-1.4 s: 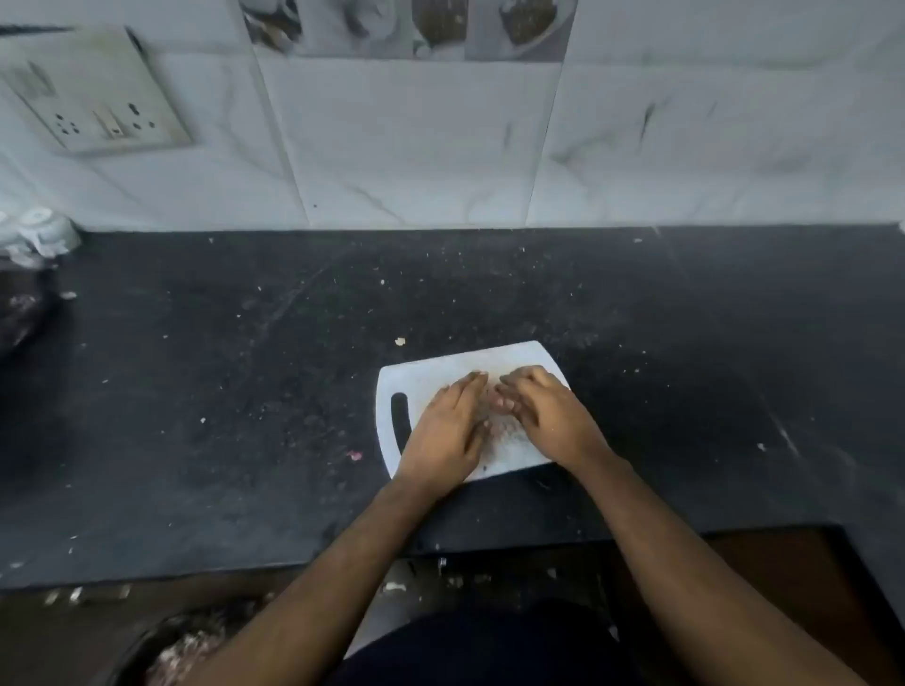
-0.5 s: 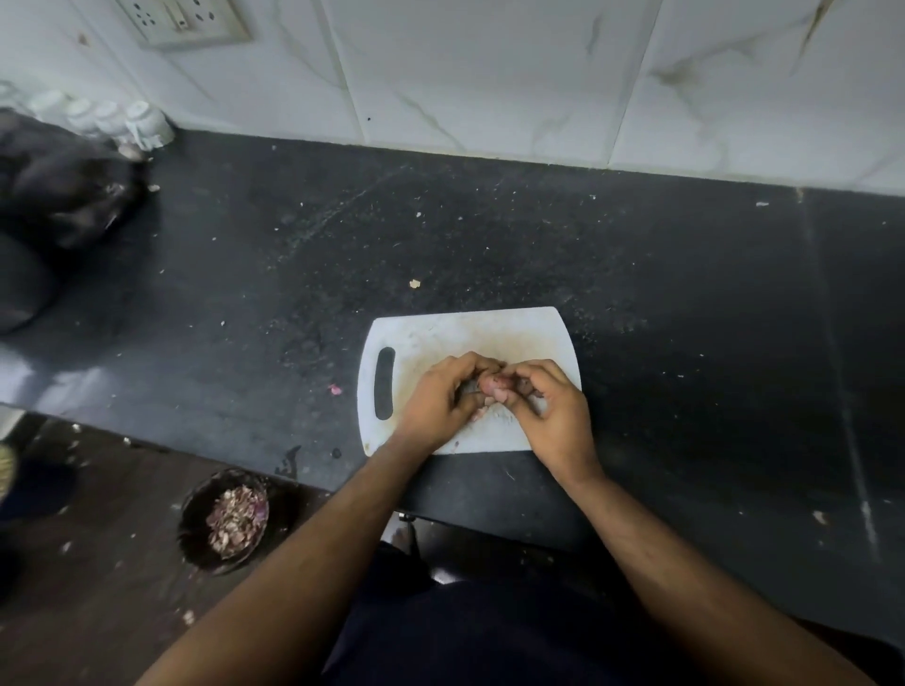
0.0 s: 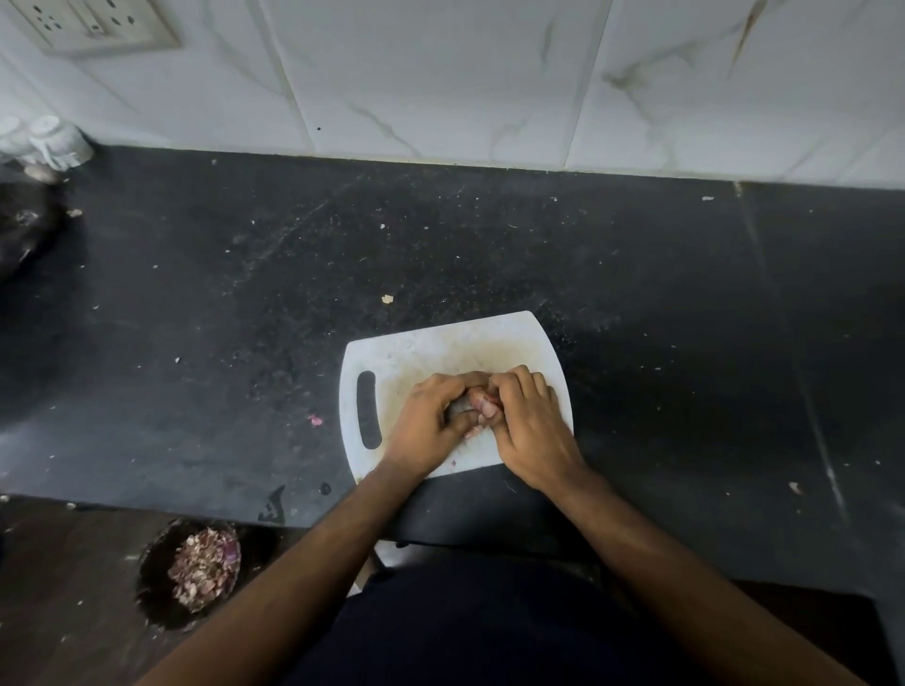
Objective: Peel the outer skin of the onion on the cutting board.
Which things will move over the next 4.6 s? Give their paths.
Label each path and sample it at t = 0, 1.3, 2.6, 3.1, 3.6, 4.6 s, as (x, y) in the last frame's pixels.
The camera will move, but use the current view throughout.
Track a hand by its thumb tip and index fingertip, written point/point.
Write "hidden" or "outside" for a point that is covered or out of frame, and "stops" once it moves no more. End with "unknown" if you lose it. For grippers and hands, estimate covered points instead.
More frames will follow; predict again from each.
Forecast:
small red onion: (484, 405) (477, 395) (475, 383) stops
left hand: (480, 413)/(490, 378) (471, 398)/(480, 375) (457, 391)/(475, 365) (473, 398)/(477, 368) stops
right hand: (487, 407)/(491, 396) (484, 396)/(486, 384) (501, 380)/(508, 375) (517, 383)/(502, 354) (490, 393)/(488, 374) (488, 394)/(490, 379)

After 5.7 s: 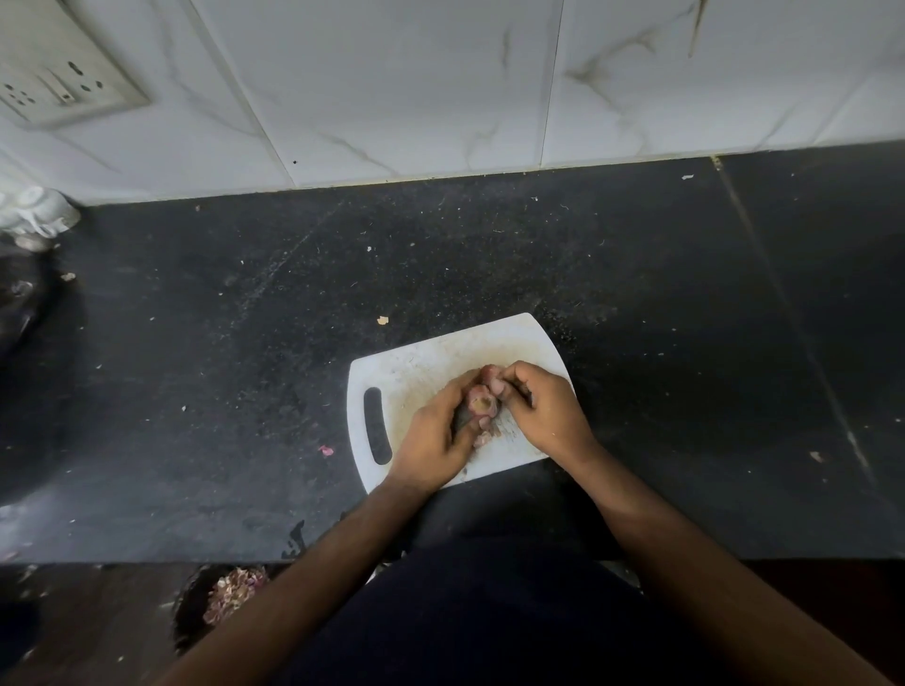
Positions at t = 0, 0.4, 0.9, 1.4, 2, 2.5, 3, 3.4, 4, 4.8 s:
left hand: (482, 415)/(481, 371) (481, 406)/(475, 385) (473, 394)/(479, 383) (480, 414)/(477, 378) (484, 415)/(472, 390) (489, 422)/(478, 400) (477, 416)/(470, 382) (471, 411)/(469, 389) (449, 410)/(457, 402) (473, 414)/(477, 383)
right hand: (495, 383)/(494, 384) (498, 386)/(488, 365) (476, 403)/(480, 386) (493, 399)/(484, 387) (490, 408)/(483, 389) (497, 417)/(492, 408) (495, 419)/(495, 419) (528, 383)/(524, 387) (472, 419)/(465, 381) (483, 410)/(482, 386)

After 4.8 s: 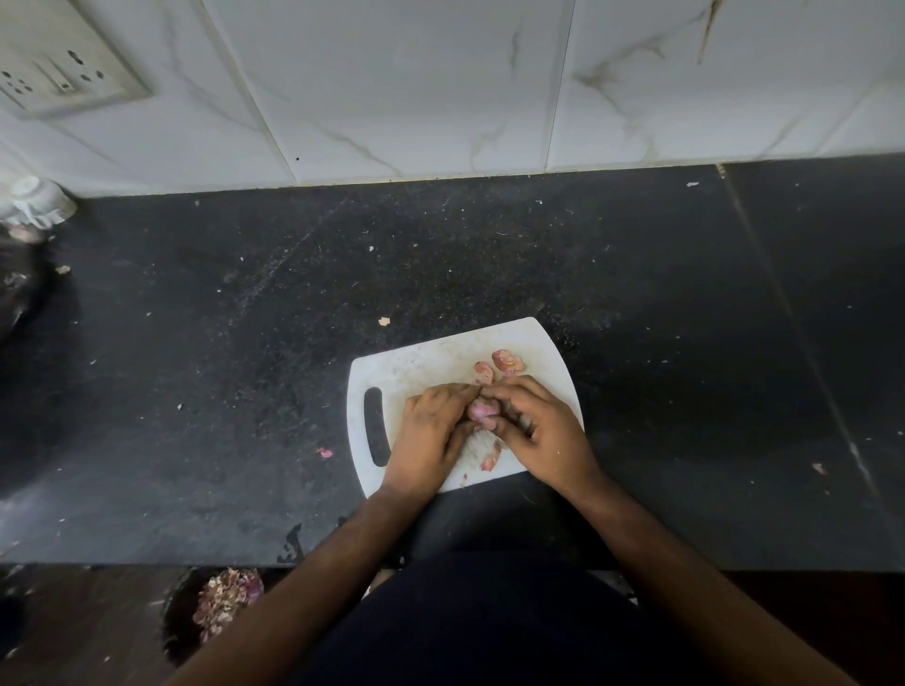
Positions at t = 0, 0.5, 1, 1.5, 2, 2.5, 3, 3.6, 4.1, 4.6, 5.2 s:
left hand: (475, 418)/(480, 387) (484, 420)/(487, 393) (483, 420)/(483, 394) (474, 423)/(476, 401) (471, 422)/(473, 405) (470, 418)/(479, 394) (462, 416)/(470, 396) (474, 425)/(483, 387) (488, 421)/(486, 375) (486, 422)/(488, 380) (487, 426)/(483, 399)
right hand: (485, 415)/(485, 390) (481, 420)/(491, 399) (487, 413)/(495, 401) (491, 419)/(487, 396) (497, 423)/(489, 410) (490, 413)/(489, 404) (496, 412)/(497, 412) (491, 404)/(493, 403) (497, 419)/(494, 404) (494, 418)/(500, 396) (518, 392)/(518, 380)

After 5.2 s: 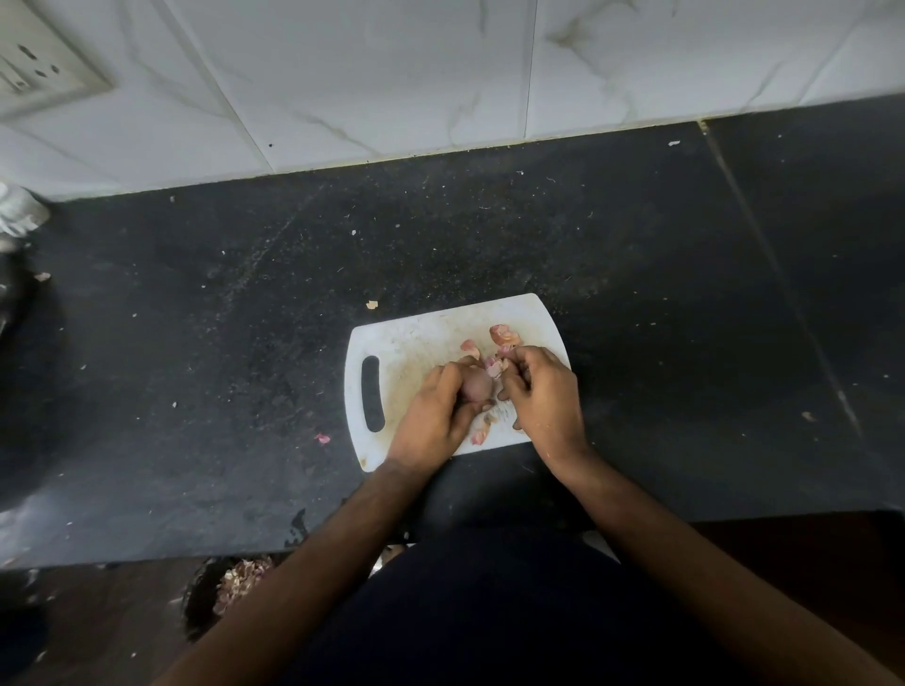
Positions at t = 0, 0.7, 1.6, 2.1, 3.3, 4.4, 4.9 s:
left hand: (481, 401)/(474, 374) (479, 392)/(473, 370) (479, 394)/(467, 379) (480, 394)/(468, 376) (483, 400)/(474, 391) (489, 405)/(458, 342) (478, 410)/(480, 368)
right hand: (509, 365)/(509, 353) (492, 370)/(493, 357) (494, 373)/(499, 372) (486, 378)/(484, 363) (493, 388)/(492, 373) (482, 392)/(481, 392) (484, 393)/(477, 377)

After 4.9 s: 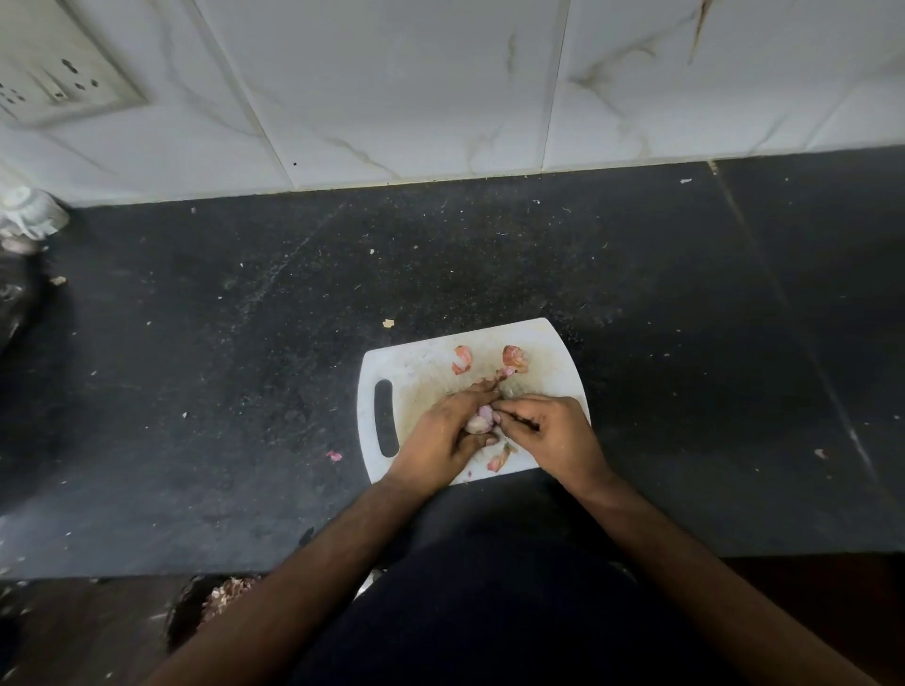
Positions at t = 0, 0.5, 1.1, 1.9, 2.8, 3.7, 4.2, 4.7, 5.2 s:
left hand: (493, 433)/(496, 391) (488, 417)/(472, 382) (485, 435)/(482, 392) (473, 449)/(467, 413) (500, 436)/(490, 383) (494, 436)/(478, 376) (491, 430)/(483, 380) (488, 430)/(486, 386) (489, 436)/(479, 414)
right hand: (499, 417)/(492, 400) (498, 407)/(495, 393) (498, 419)/(493, 402) (519, 400)/(504, 374) (502, 422)/(497, 403) (499, 405)/(492, 383) (501, 410)/(494, 403) (504, 391)/(501, 391) (505, 416)/(482, 391)

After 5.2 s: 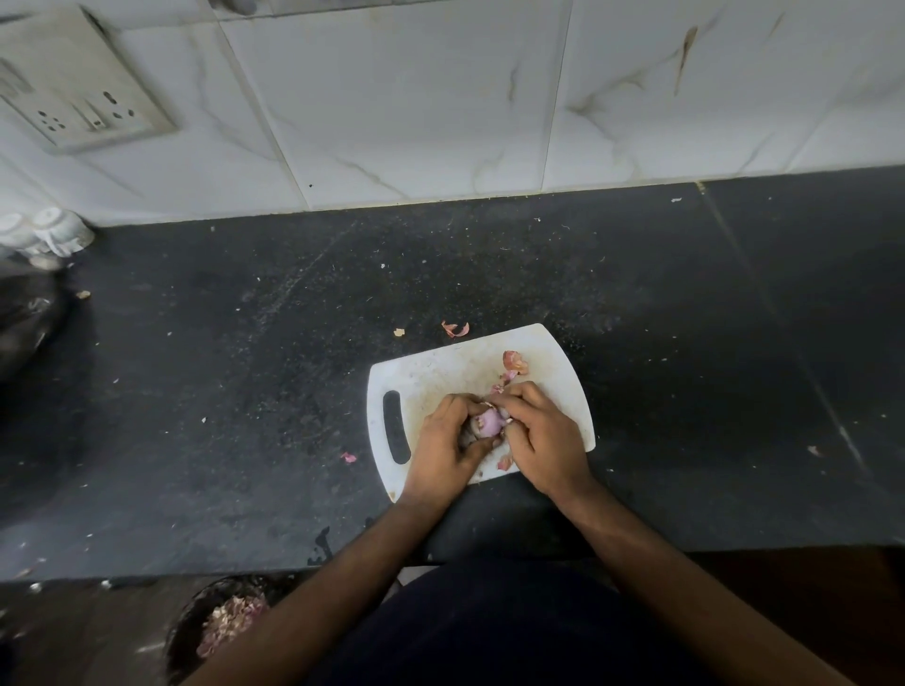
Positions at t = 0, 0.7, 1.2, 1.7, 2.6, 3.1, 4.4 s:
left hand: (497, 436)/(488, 415) (493, 432)/(486, 412) (479, 420)/(484, 397) (492, 432)/(469, 389) (497, 436)/(485, 409) (501, 435)/(484, 408) (482, 426)/(484, 415)
right hand: (513, 416)/(490, 394) (506, 404)/(500, 396) (519, 413)/(501, 379) (494, 412)/(490, 396) (527, 414)/(504, 370) (498, 413)/(486, 396) (498, 420)/(500, 416)

